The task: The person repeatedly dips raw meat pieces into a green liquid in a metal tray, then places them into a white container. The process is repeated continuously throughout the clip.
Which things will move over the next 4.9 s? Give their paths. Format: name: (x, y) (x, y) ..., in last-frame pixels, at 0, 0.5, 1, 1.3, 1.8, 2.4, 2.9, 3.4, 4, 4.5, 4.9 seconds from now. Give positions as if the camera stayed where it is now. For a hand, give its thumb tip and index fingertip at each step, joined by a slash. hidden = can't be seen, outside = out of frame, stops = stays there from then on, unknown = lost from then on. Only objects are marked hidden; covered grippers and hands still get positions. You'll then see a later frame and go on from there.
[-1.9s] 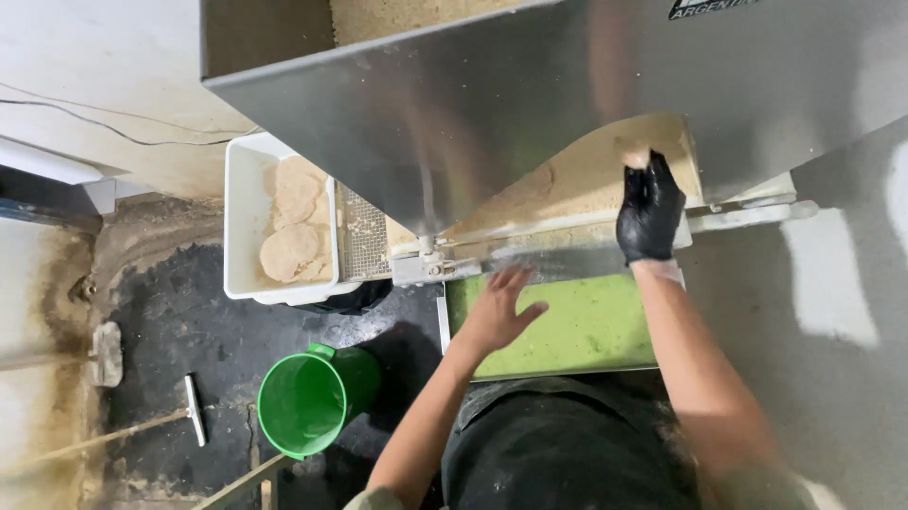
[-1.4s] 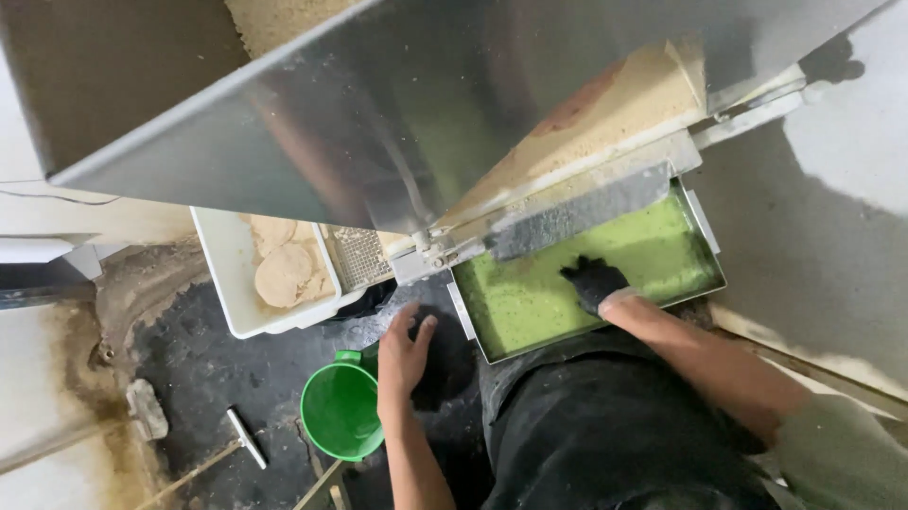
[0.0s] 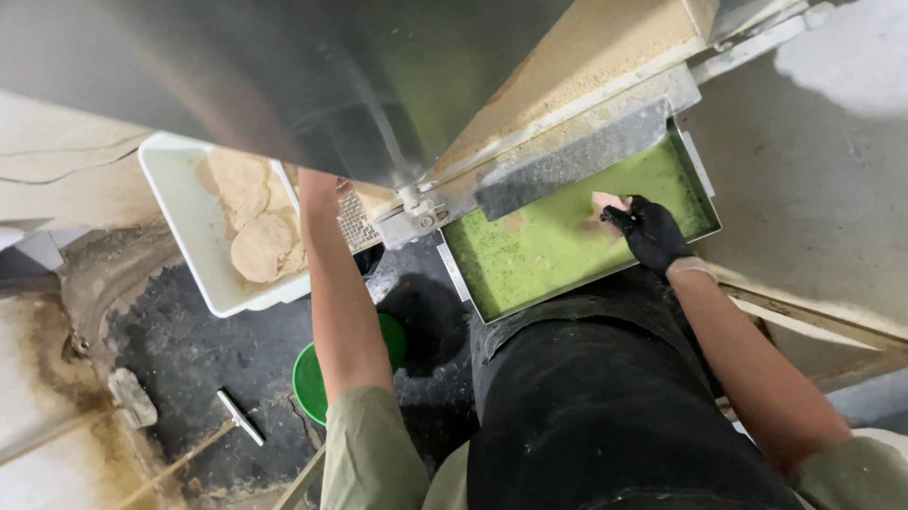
breaded meat cutlet: hidden (296, 167) (281, 154) (258, 158) (196, 196) (210, 179) (240, 176) stops
flat meat cutlet: hidden hidden hidden hidden hidden hidden (365, 176) (331, 187) (236, 173) (469, 209) (488, 146)
flat meat cutlet: (610, 211) (611, 212) (597, 202) (549, 183) (526, 74) hidden hidden (475, 119) (475, 119) hidden hidden
raw pink meat piece: hidden hidden hidden hidden hidden hidden hidden hidden (588, 209) (597, 208) (619, 219)
left hand: (343, 187)/(336, 176) (312, 163)/(307, 166) (265, 134)/(263, 140) (232, 127)/(228, 130) (163, 171)/(149, 167) (205, 176)/(190, 172) (343, 149)/(336, 150) (313, 170)/(299, 174) (252, 184)/(244, 171) (466, 209)/(463, 192) (532, 93)/(539, 36)
right hand: (605, 211)/(612, 213) (626, 190)/(637, 178) (637, 164)/(645, 162) (624, 121)/(631, 119) (593, 38)/(607, 21) (620, 218)/(620, 206) (573, 245)/(573, 249) (603, 227)/(593, 224) (600, 216)/(598, 203) (595, 214)/(600, 204) (614, 218)/(621, 235)

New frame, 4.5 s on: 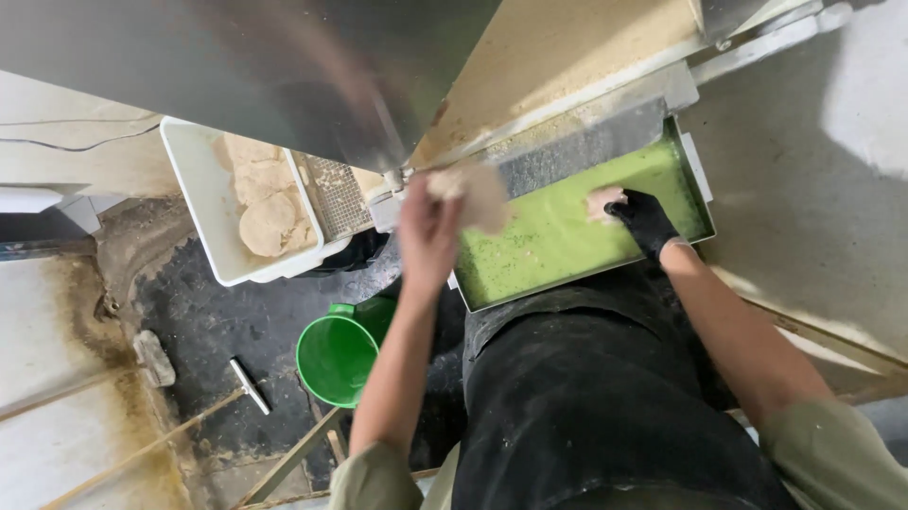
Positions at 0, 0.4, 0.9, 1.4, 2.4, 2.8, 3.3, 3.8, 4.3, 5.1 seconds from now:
flat meat cutlet: (472, 195) (497, 132) (530, 48) hidden hidden hidden hidden hidden hidden (334, 129)
flat meat cutlet: hidden hidden hidden hidden (308, 205) (540, 156) (521, 71) hidden hidden hidden
raw pink meat piece: (604, 204) (619, 215) (617, 213) (597, 209) (576, 225) (607, 221) (605, 234) (568, 230) (573, 138) hidden
left hand: (454, 191)/(452, 173) (531, 78)/(541, 19) (356, 179)/(350, 183) (330, 148)/(343, 154) (311, 212)/(299, 202) (524, 156)/(517, 138) (578, 195)/(570, 150) (375, 220)/(374, 209) (315, 124)/(335, 135) (287, 127)/(298, 130)
right hand: (602, 210)/(609, 200) (614, 213)/(620, 232) (615, 212)/(613, 199) (607, 203)/(599, 194) (579, 213)/(574, 212) (604, 222)/(600, 199) (600, 220)/(602, 212) (551, 231)/(552, 217) (565, 133)/(575, 120) (529, 229)/(519, 211)

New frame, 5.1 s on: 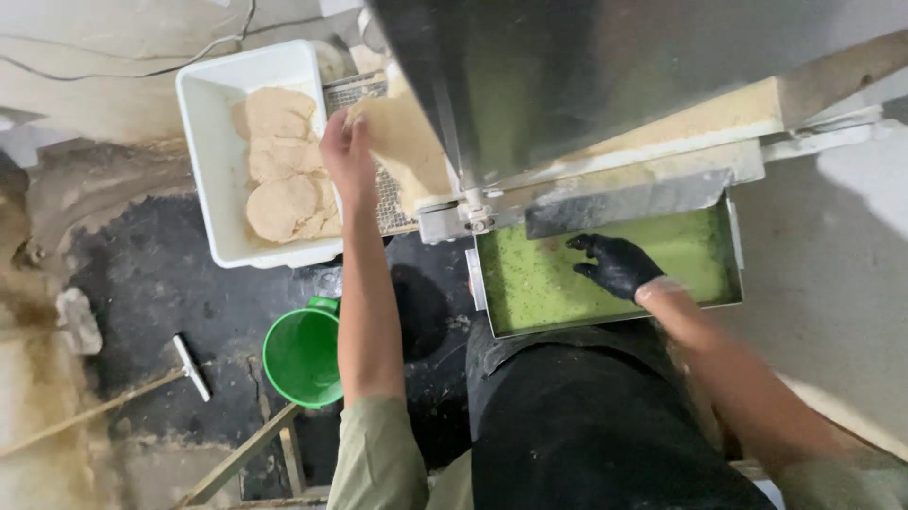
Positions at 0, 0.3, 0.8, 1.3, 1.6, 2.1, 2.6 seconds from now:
flat meat cutlet: (386, 125) (370, 100) (260, 128) (280, 117) stops
flat meat cutlet: hidden hidden hidden hidden hidden (399, 133) (373, 110)
raw pink meat piece: hidden hidden hidden hidden (565, 286) (605, 264) (607, 274)
left hand: (354, 116)/(364, 122) (354, 102)/(342, 69) (234, 114)/(236, 99) (398, 139)/(387, 132) (402, 138)/(396, 130) (380, 140)/(378, 137) (342, 110)/(349, 104)
right hand: (571, 265)/(561, 244) (584, 296)/(572, 270) (594, 297)/(594, 294) (580, 291)/(578, 270) (575, 290)/(579, 270) (605, 267)/(602, 253) (603, 274)/(605, 273)

